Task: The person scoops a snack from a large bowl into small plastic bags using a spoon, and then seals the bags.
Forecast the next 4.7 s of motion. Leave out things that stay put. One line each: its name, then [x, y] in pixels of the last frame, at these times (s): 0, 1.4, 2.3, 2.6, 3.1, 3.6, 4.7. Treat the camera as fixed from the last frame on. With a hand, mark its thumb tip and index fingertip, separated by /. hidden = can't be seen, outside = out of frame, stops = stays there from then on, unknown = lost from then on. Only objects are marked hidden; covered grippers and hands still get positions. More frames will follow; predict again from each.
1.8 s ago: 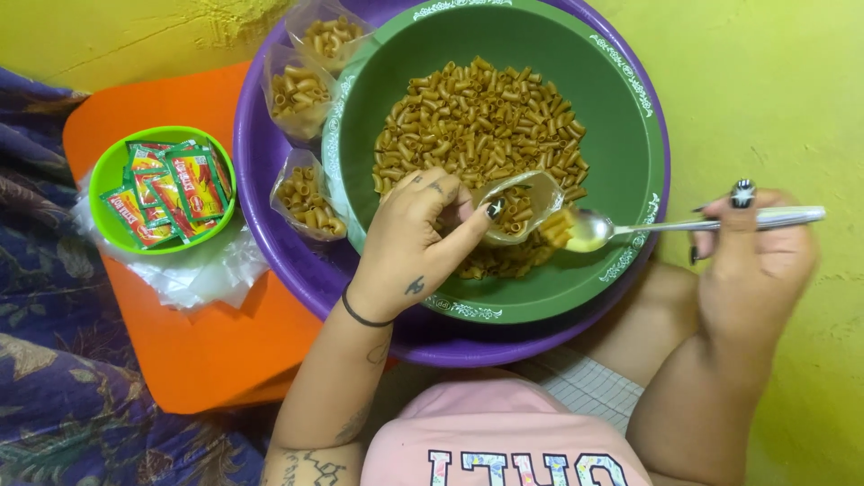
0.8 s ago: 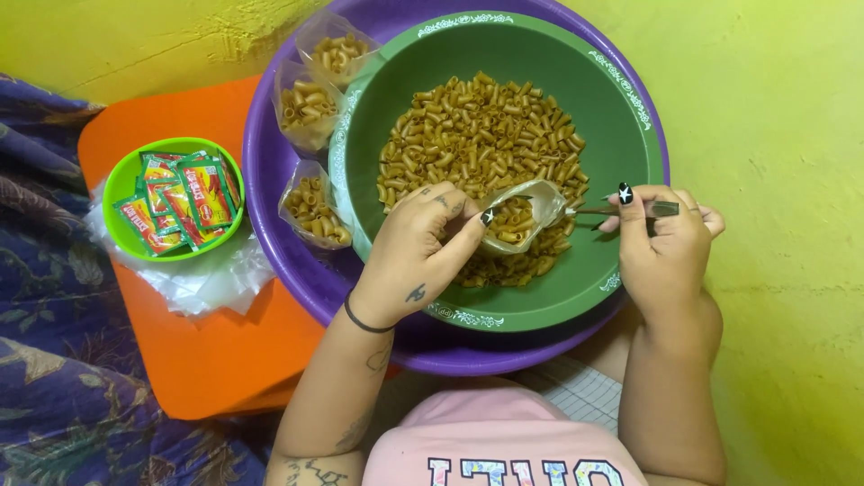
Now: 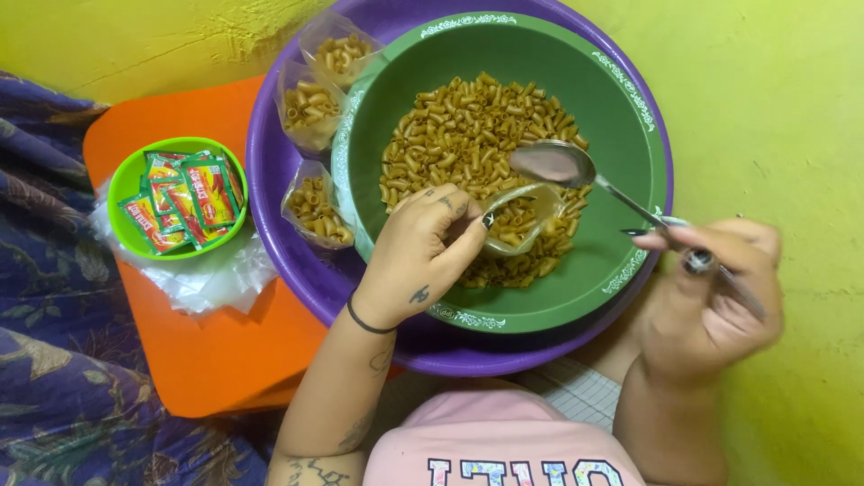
metal spoon: [635, 209] [589, 246] [587, 265] [602, 257] [573, 246] [581, 242] [579, 188]
left hand: [478, 221]/[470, 239] [478, 220]/[470, 234] [494, 229]/[516, 205] [479, 226]/[517, 193] [473, 220]/[517, 180] [477, 223]/[519, 175] [491, 222]/[504, 200]
right hand: [686, 250]/[675, 238] [610, 258]/[596, 253] [599, 280]/[584, 271] [612, 269]/[596, 264] [576, 257]/[566, 252] [589, 255]/[584, 251] [593, 189]/[585, 192]

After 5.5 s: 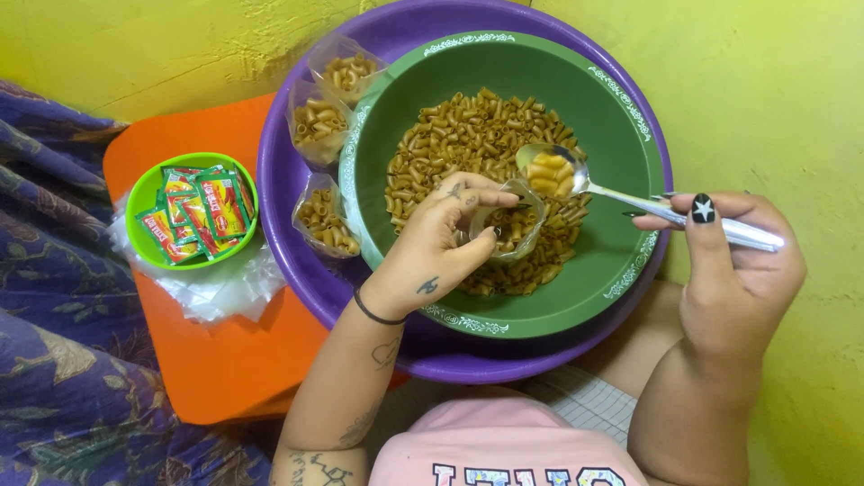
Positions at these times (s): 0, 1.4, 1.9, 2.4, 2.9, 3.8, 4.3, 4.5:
metal spoon: [648, 205] [613, 260] [593, 263] [587, 256] [659, 237] [584, 232] [650, 220] [685, 219]
left hand: [489, 230]/[519, 203] [476, 227]/[518, 189] [474, 230]/[520, 189] [476, 231]/[520, 193] [517, 278]/[480, 164] [520, 264]/[512, 181] [525, 257]/[516, 245] [495, 218]/[476, 209]
right hand: [700, 207]/[695, 205] [634, 271]/[629, 267] [599, 273]/[588, 270] [599, 265]/[595, 263] [685, 227]/[678, 232] [594, 220]/[594, 234] [683, 204]/[679, 214] [724, 205]/[722, 214]

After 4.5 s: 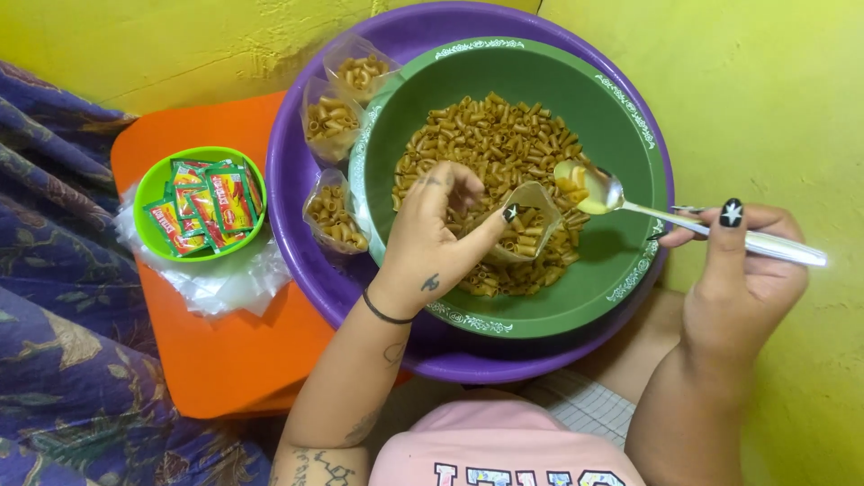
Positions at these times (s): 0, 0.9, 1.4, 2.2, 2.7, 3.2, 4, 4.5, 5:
metal spoon: [686, 223] [593, 262] [595, 260] [592, 259] [613, 259] [610, 247] [594, 265] [593, 266] [603, 264]
left hand: [502, 216]/[483, 208] [484, 220]/[467, 242] stops
right hand: [724, 210]/[722, 219] [589, 271]/[592, 268] [586, 260]/[584, 259] [590, 263]/[586, 259] [623, 261]/[607, 266] [627, 268]/[616, 263] [605, 273]/[590, 270] [592, 270]/[581, 270] [598, 270]/[586, 268]

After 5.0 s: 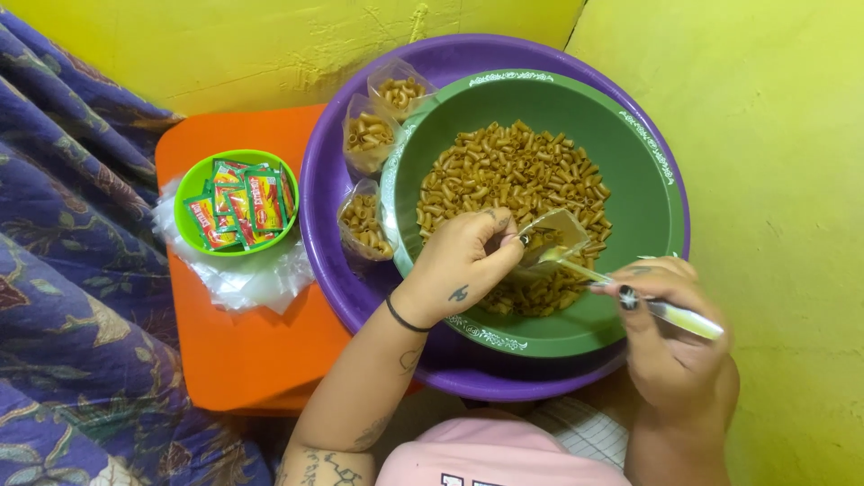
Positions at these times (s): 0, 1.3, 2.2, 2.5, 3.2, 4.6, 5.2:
metal spoon: [624, 289] [628, 270] [722, 258] [670, 254] [627, 275] [617, 280] [623, 276]
left hand: [512, 241]/[498, 257] [543, 277]/[538, 273] [521, 237]/[498, 260] [520, 234]/[493, 257] [516, 232]/[481, 255] [517, 232]/[484, 254] [516, 232]/[491, 257]
right hand: [618, 294]/[607, 291] [646, 258]/[639, 266] [773, 224]/[773, 243] [697, 246]/[701, 247] [634, 279]/[631, 278] [610, 285]/[612, 275] [628, 281]/[625, 277]

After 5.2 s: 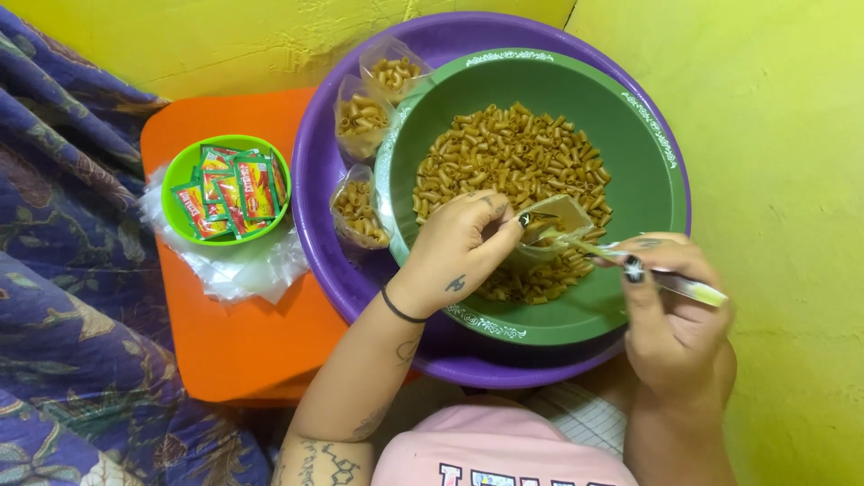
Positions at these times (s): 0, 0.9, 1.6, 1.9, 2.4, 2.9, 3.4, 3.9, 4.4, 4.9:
metal spoon: [624, 262] [742, 255] [625, 233] [681, 215] [676, 231] [619, 269] [652, 269] [635, 263] [647, 261] [624, 263]
right hand: [629, 267]/[625, 263] [826, 277]/[801, 268] [650, 226]/[643, 229] [733, 213]/[736, 214] [729, 244]/[717, 242] [630, 283]/[616, 275] [670, 280]/[660, 277] [643, 267]/[635, 267] [662, 271]/[648, 269] [630, 271]/[623, 265]

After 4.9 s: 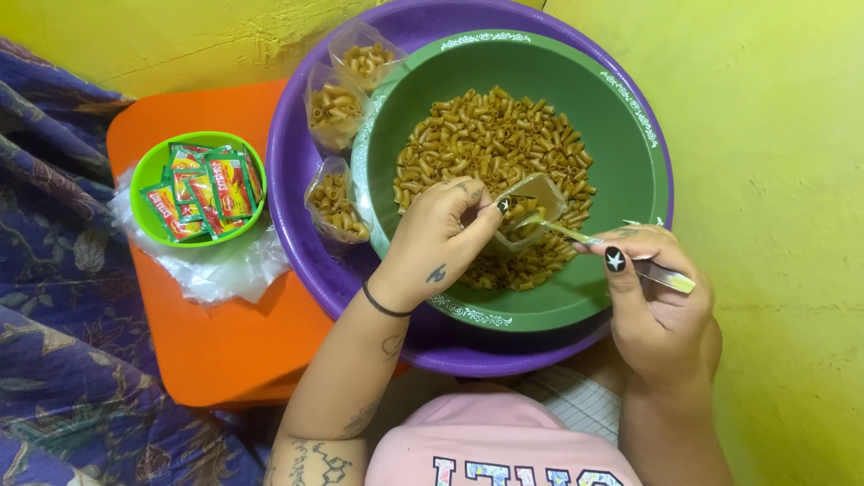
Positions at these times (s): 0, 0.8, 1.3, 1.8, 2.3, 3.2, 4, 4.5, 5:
metal spoon: [601, 247] [593, 241] [702, 233] [618, 252] [606, 253] [602, 228] [709, 228] [641, 238] [592, 257]
left hand: [492, 208]/[470, 229] [490, 209]/[473, 231] [528, 250]/[518, 236] [530, 252]/[521, 244] [530, 253]/[517, 245] [528, 239]/[509, 233] [504, 208]/[500, 188] [505, 192]/[497, 205] [510, 201]/[508, 201]
right hand: [607, 254]/[600, 249] [613, 228]/[595, 253] [759, 201]/[749, 219] [620, 254]/[611, 253] [601, 265]/[597, 259] [620, 209]/[610, 239] [785, 198]/[773, 218] [646, 236]/[636, 232] [580, 264]/[581, 250]

